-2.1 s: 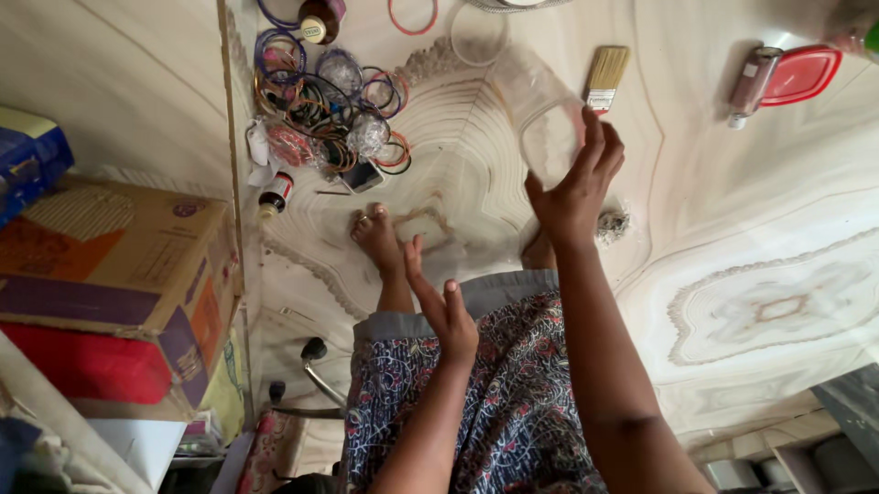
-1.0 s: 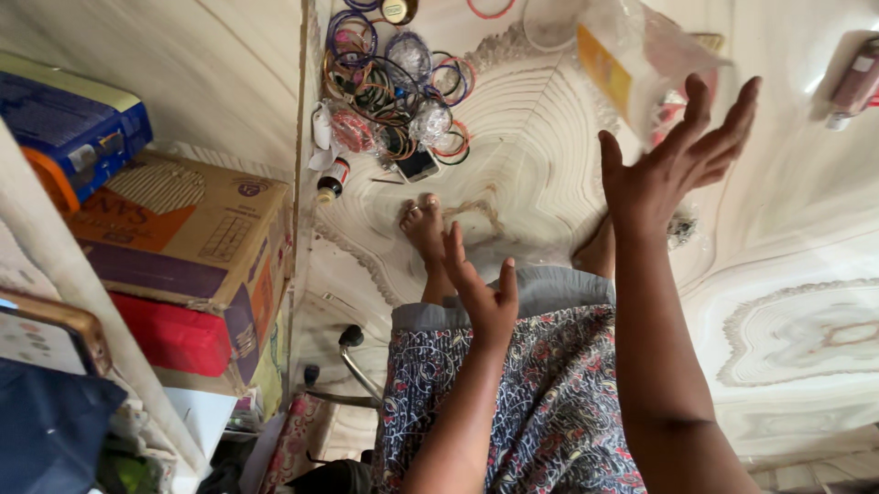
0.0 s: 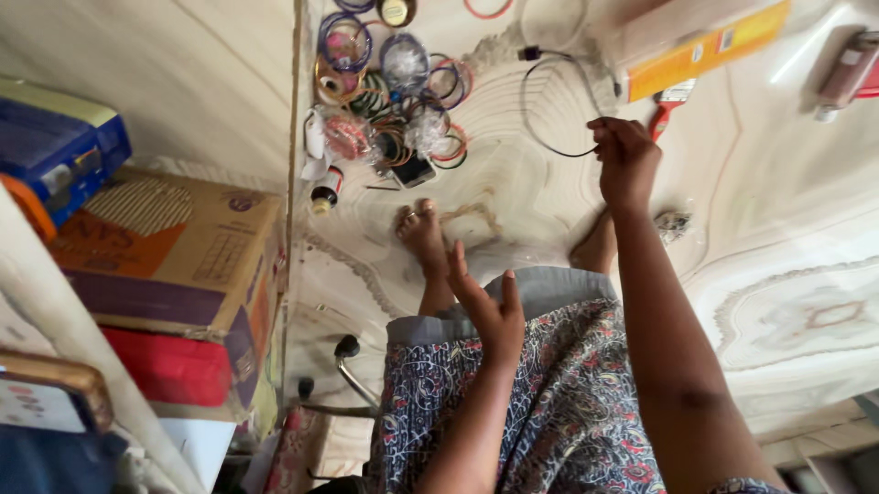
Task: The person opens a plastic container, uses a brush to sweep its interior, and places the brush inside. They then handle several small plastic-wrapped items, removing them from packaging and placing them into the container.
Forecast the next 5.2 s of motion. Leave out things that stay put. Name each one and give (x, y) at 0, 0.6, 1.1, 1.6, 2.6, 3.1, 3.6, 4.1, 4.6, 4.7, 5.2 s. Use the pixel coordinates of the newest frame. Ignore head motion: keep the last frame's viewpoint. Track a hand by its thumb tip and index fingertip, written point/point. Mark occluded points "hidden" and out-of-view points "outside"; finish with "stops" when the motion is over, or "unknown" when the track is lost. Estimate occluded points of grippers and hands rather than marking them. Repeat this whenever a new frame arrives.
clear plastic container with yellow label: (694, 44) (712, 54) (673, 56) (680, 69) (551, 87) (545, 103) stops
small clear plastic bag: (427, 130) (427, 130) (427, 130) (427, 130) (427, 130) (444, 107) (524, 149) (483, 253) (497, 269) (498, 267) (551, 260)
left hand: (509, 271)/(456, 246) (510, 273)/(458, 247) (512, 278)/(461, 252) (513, 281)/(462, 257) (510, 270)/(457, 250) (507, 266)/(453, 246) (499, 261)/(445, 245) (513, 267)/(473, 240) (477, 270)/(489, 273) (475, 271)/(488, 275) (484, 274)/(486, 270)
right hand: (599, 129)/(592, 125) (743, 65)/(749, 111) (719, 72)/(790, 85) (746, 27)/(740, 25) (539, 111)/(584, 88) (463, 123)/(472, 107) (548, 139)/(560, 131) (508, 241)/(505, 243) (537, 228)/(534, 205) (528, 251)/(528, 215) (572, 228)/(567, 222)

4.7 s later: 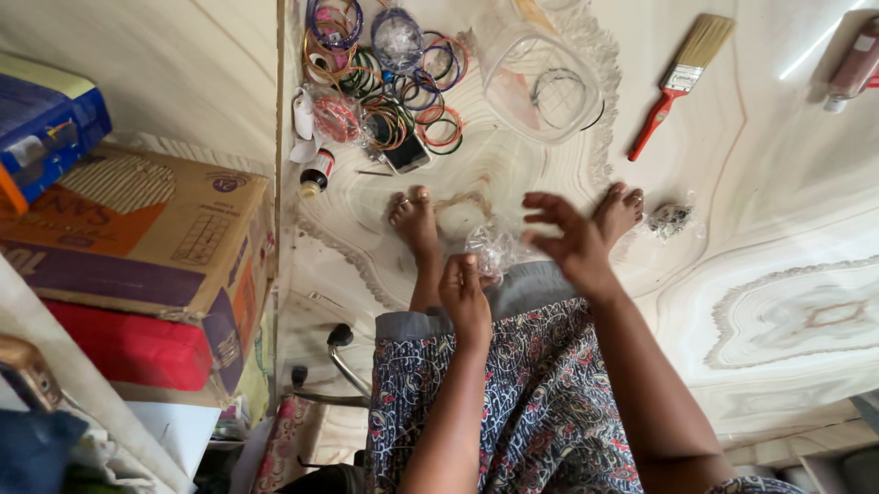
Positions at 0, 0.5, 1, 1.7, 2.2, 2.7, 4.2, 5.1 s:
small clear plastic bag: (489, 251) (540, 247) (501, 260) (498, 251) (513, 278) (520, 267) (518, 251) (490, 276)
left hand: (470, 256)/(484, 261) (479, 259)/(482, 255) (469, 260)/(469, 257) (472, 260)/(462, 248) (490, 262)/(467, 241) (490, 270)/(470, 247) (473, 252)/(466, 237) (465, 260)/(454, 243)
right hand: (526, 238)/(528, 201) (574, 218)/(569, 211) (597, 198)/(607, 180) (518, 295)/(520, 251) (529, 251)/(540, 255) (554, 243)/(553, 247) (551, 254)/(489, 217) (510, 271)/(481, 274)

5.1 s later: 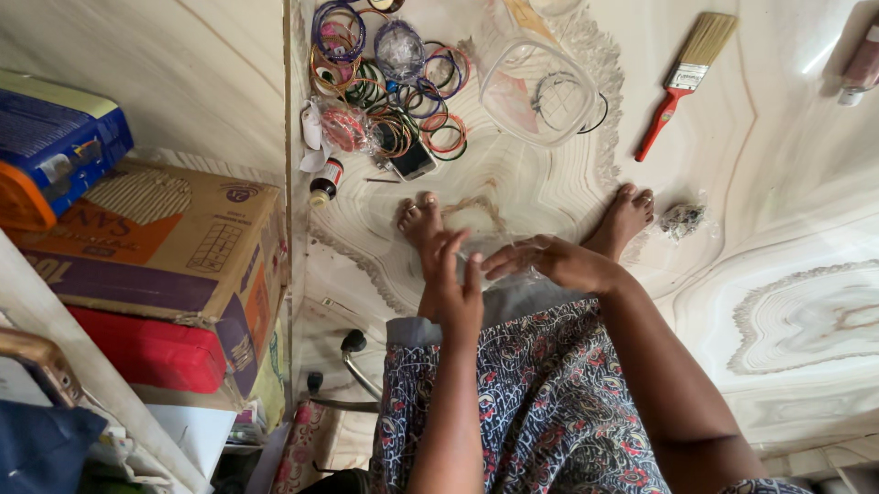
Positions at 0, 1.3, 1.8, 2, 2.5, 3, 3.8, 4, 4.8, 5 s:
small clear plastic bag: (497, 261) (454, 243) (448, 250) (449, 246) (452, 240) (455, 242) (531, 271) (550, 286) (541, 283) (552, 279)
blue patterned bangles: (339, 30) (339, 30) (339, 30) (320, 39) (236, 77) (250, 68) (581, 352) (593, 349) (606, 321) (607, 311)
left hand: (473, 251)/(462, 234) (441, 280)/(420, 249) (436, 284)/(414, 253) (436, 283)/(412, 253) (438, 278)/(413, 250) (441, 278)/(419, 247) (535, 315)/(512, 273) (545, 322)/(531, 286) (567, 340)/(582, 312) (569, 341)/(592, 320)
right hand: (519, 263)/(489, 266) (446, 125)/(424, 94) (409, 46)/(410, 47) unknown

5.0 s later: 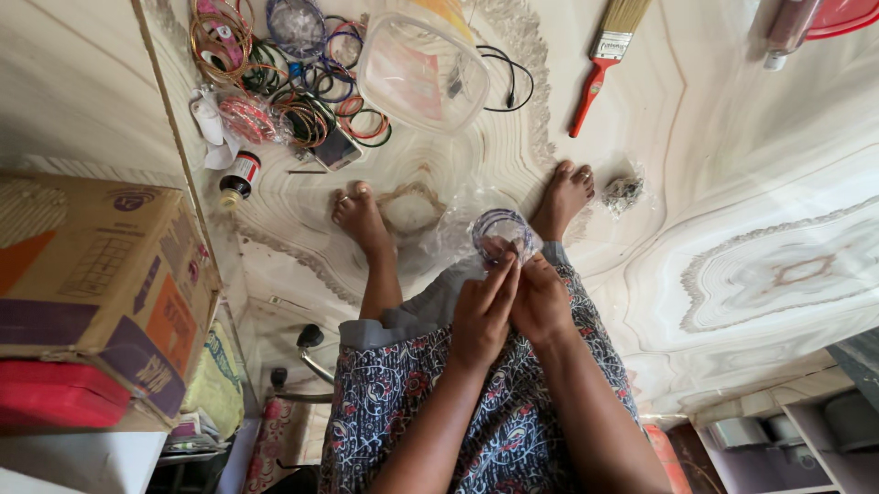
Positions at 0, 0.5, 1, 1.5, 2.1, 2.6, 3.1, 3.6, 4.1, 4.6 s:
small clear plastic bag: (481, 228) (498, 236) (515, 238) (487, 229) (423, 222) (382, 218) (388, 215) (392, 217) (446, 217) (486, 216)
blue patterned bangles: (503, 236) (499, 225) (513, 218) (485, 217) (378, 211) (338, 203) (341, 195) (349, 200) (417, 212) (493, 217)
thin purple bangles: (341, 48) (341, 48) (341, 48) (341, 48) (341, 48) (341, 48) (374, 59) (388, 95) (525, 257) (537, 295)
left hand: (503, 286)/(517, 259) (516, 296)/(536, 276) (513, 291)/(528, 262) (507, 279)/(507, 250) (428, 270)/(396, 240) (409, 268)/(358, 245) (411, 264)/(361, 240) (414, 268)/(366, 242) (446, 273)/(428, 235) (482, 273)/(473, 245)
right hand: (524, 258)/(505, 244) (528, 247)/(513, 230) (506, 255)/(495, 242) (506, 276)/(495, 247) (472, 187)/(466, 169) (423, 79)/(435, 84) (410, 69)/(419, 53) (451, 113)/(458, 106) (550, 269)/(537, 264) (558, 286)/(537, 274)

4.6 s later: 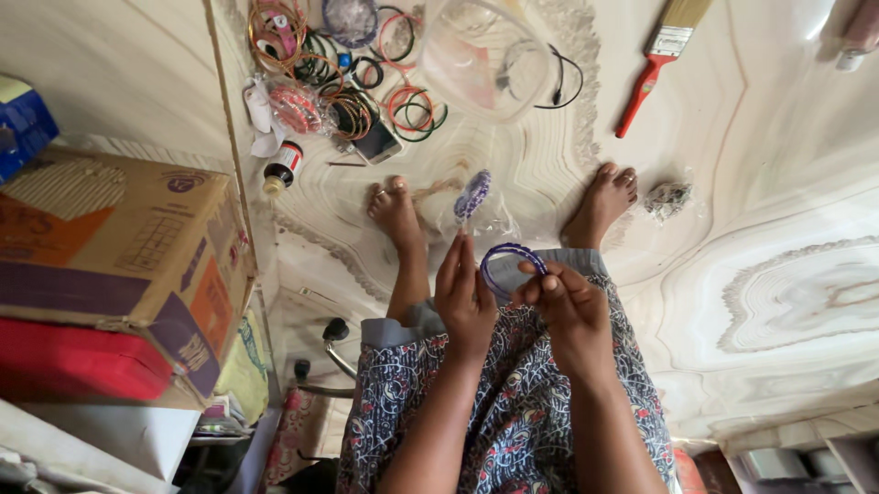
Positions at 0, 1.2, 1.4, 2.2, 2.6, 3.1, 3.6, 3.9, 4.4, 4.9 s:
small clear plastic bag: (481, 210) (501, 228) (501, 227) (523, 239) (538, 236) (532, 233) (502, 272) (520, 277) (506, 254) (495, 257)
blue patterned bangles: (472, 195) (507, 213) (505, 210) (514, 224) (526, 221) (525, 225) (499, 275) (513, 279) (494, 261) (484, 265)
thin purple bangles: (514, 272) (550, 271) (544, 260) (520, 242) (526, 234) (520, 236) (486, 285) (499, 291) (484, 274) (475, 276)
left hand: (477, 266)/(467, 237) (502, 285)/(521, 259) (508, 288)/(527, 261) (532, 302)/(553, 283) (518, 290)/(537, 268) (519, 301)/(545, 284) (488, 272)/(475, 232) (501, 282)/(488, 246) (485, 270)/(475, 244) (478, 271)/(473, 247)
right hand: (549, 279)/(529, 268) (556, 263)/(552, 255) (554, 263)/(551, 252) (529, 257)/(529, 244) (525, 258)/(526, 246) (545, 251)/(556, 218) (535, 285)/(518, 260) (544, 260)/(562, 233) (511, 273)/(513, 235) (506, 269)/(511, 252)

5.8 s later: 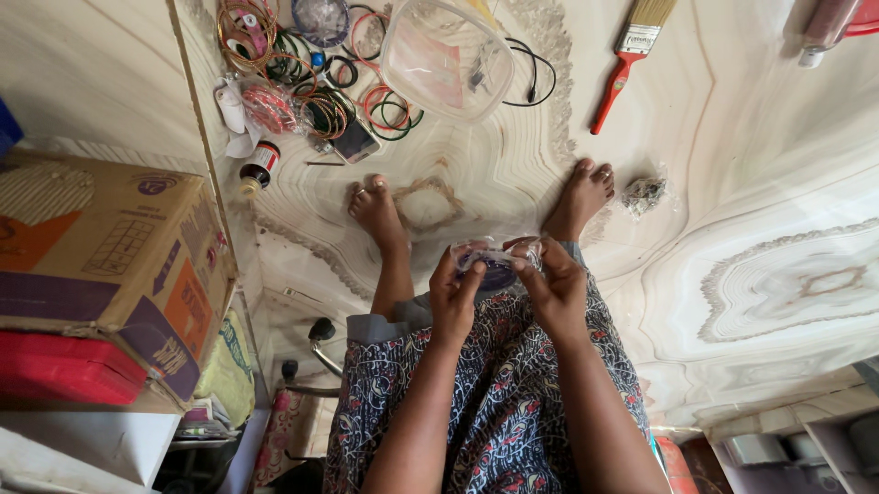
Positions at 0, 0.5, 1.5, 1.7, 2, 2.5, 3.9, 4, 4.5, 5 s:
clear plastic container with yellow label: (446, 55) (446, 55) (446, 55) (446, 55) (446, 55) (446, 55) (457, 66) (453, 59) (460, 73) (465, 84)
small clear plastic bag: (494, 259) (497, 256) (485, 271) (488, 271) (481, 267) (472, 261) (428, 52) (423, 40) hidden hidden
blue patterned bangles: (489, 269) (494, 272) (485, 274) (485, 273) (478, 270) (472, 264) (428, 53) (423, 42) hidden hidden
thin purple bangles: (490, 273) (496, 275) (485, 277) (485, 276) (478, 272) (472, 267) (428, 55) (423, 43) hidden hidden
left hand: (480, 264)/(482, 248) (468, 260)/(472, 249) (494, 287)/(466, 260) (490, 275)/(468, 266) (474, 263)/(460, 263) (469, 267)/(465, 261) (437, 243)/(416, 213) (442, 242)/(421, 213) (454, 241)/(436, 214) (449, 240)/(432, 215)
right hand: (515, 260)/(512, 253) (528, 251)/(541, 244) (497, 284)/(506, 258) (495, 276)/(510, 249) (513, 254)/(520, 242) (486, 274)/(492, 236) (434, 64)/(439, 56) (428, 61)/(436, 54) (385, 44)/(407, 34) (414, 64)/(425, 53)

